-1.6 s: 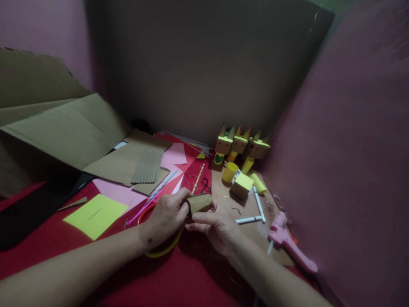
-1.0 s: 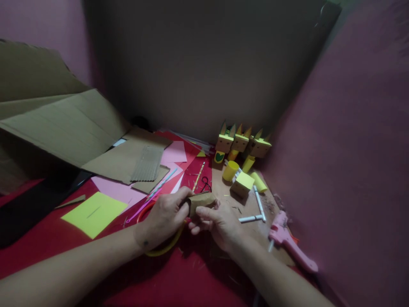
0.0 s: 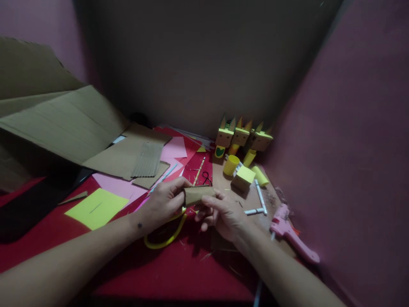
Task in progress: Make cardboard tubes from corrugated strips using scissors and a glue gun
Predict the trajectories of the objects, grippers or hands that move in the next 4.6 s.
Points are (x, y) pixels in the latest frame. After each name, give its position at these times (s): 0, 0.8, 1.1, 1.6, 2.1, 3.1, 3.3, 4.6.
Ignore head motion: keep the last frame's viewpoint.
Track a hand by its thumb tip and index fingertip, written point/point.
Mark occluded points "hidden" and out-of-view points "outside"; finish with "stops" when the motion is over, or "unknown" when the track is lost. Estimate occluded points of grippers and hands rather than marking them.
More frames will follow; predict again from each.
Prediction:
brown rolled cardboard tube: (198, 195) (199, 202) (198, 200) (199, 197) (201, 201) (203, 205) (203, 204) (204, 189)
left hand: (187, 193)/(191, 195) (186, 199)/(196, 199) (185, 197)/(193, 197) (190, 195)/(193, 195) (189, 197)/(195, 200) (189, 203)/(201, 201) (187, 204)/(204, 201) (194, 186)/(196, 190)
right hand: (203, 198)/(200, 196) (202, 200)/(197, 198) (202, 197)/(195, 199) (199, 203)/(193, 201) (195, 213)/(190, 209) (208, 193)/(200, 197) (206, 197)/(199, 197) (203, 202)/(195, 196)

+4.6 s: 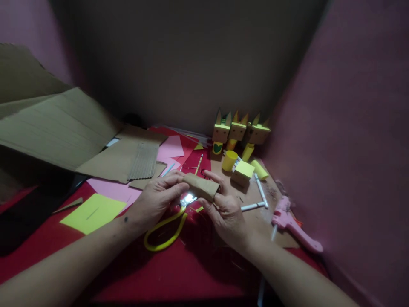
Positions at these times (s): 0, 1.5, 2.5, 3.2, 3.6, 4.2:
left hand: (191, 185)/(193, 188) (190, 178)/(191, 183) (190, 179)/(191, 188) (188, 186)/(184, 198) (188, 189)/(189, 190) (186, 192)/(192, 197)
right hand: (201, 201)/(193, 194) (200, 198)/(202, 205) (202, 195)/(201, 198) (204, 191)/(200, 186) stops

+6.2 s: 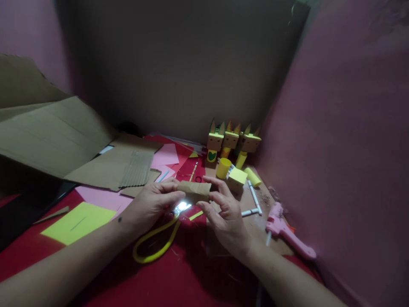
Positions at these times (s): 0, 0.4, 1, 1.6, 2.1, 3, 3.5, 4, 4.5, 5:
brown rolled cardboard tube: (194, 191) (194, 198) (193, 206) (196, 214) (197, 216) (195, 210) (192, 210) (191, 209) (190, 211) (188, 207)
left hand: (187, 195)/(189, 199) (186, 199)/(183, 203) (186, 203)/(182, 210) (187, 209)/(185, 216) (191, 213)/(187, 222) (190, 215)/(192, 227) (190, 213)/(188, 227) (188, 211)/(187, 225) (185, 218)/(184, 228) (189, 210)/(191, 219)
right hand: (200, 203)/(198, 206) (212, 196)/(205, 189) (209, 203)/(201, 204) (204, 210)/(193, 205) (196, 215)/(191, 200) (187, 217)/(180, 211) (188, 216)/(179, 210) (190, 214)/(185, 219) (189, 216)/(185, 223) (188, 212)/(183, 208)

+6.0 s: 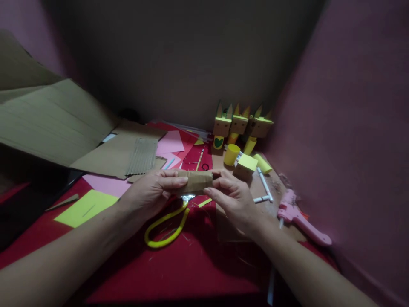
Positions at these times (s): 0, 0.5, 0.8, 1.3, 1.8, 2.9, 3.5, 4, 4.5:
brown rolled cardboard tube: (196, 182) (199, 183) (199, 184) (199, 185) (199, 184) (201, 183) (213, 173) (208, 183) (201, 189)
left hand: (192, 182)/(194, 182) (195, 183)/(186, 192) (195, 183)/(190, 192) stops
right hand: (205, 191)/(207, 197) (205, 185)/(199, 186) (205, 186)/(198, 186) (206, 187)/(201, 189) (213, 171)/(204, 181) (207, 186)/(201, 187) (218, 177)/(212, 176) (216, 186)/(210, 179) (212, 193)/(210, 185)

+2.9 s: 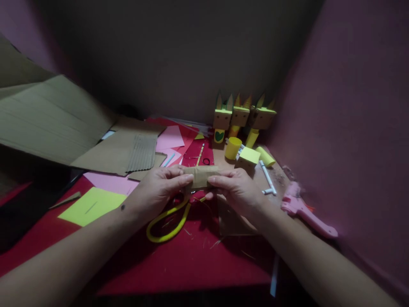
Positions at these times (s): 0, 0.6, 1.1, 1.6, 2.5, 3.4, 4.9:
brown rolled cardboard tube: (201, 177) (212, 167) (207, 178) (200, 184) (199, 179) (195, 193) (196, 199)
pink hot glue gun: (301, 207) (301, 207) (301, 207) (301, 207) (301, 207) (301, 207) (294, 200)
right hand: (206, 181)/(201, 181) (217, 171)/(211, 170) (216, 180)/(210, 173) (212, 187)/(209, 179) (211, 180)/(206, 175) (206, 188)/(196, 190) (302, 212)/(300, 193)

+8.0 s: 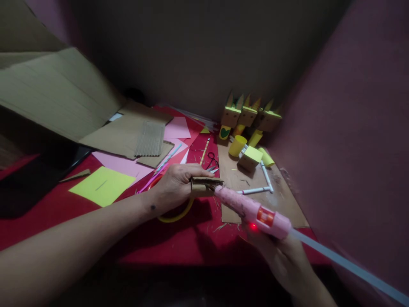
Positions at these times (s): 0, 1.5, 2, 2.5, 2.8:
pink hot glue gun: (257, 215) (268, 211) (271, 211) (287, 209) (288, 201)
left hand: (215, 190)/(218, 182) (214, 187)/(220, 183) (215, 187)/(219, 181) (213, 185)/(215, 176) (209, 184)/(214, 176)
right hand: (243, 227)/(232, 193) (262, 222)/(252, 192) (262, 223)/(248, 198) (279, 217)/(273, 198) (287, 210)/(285, 200)

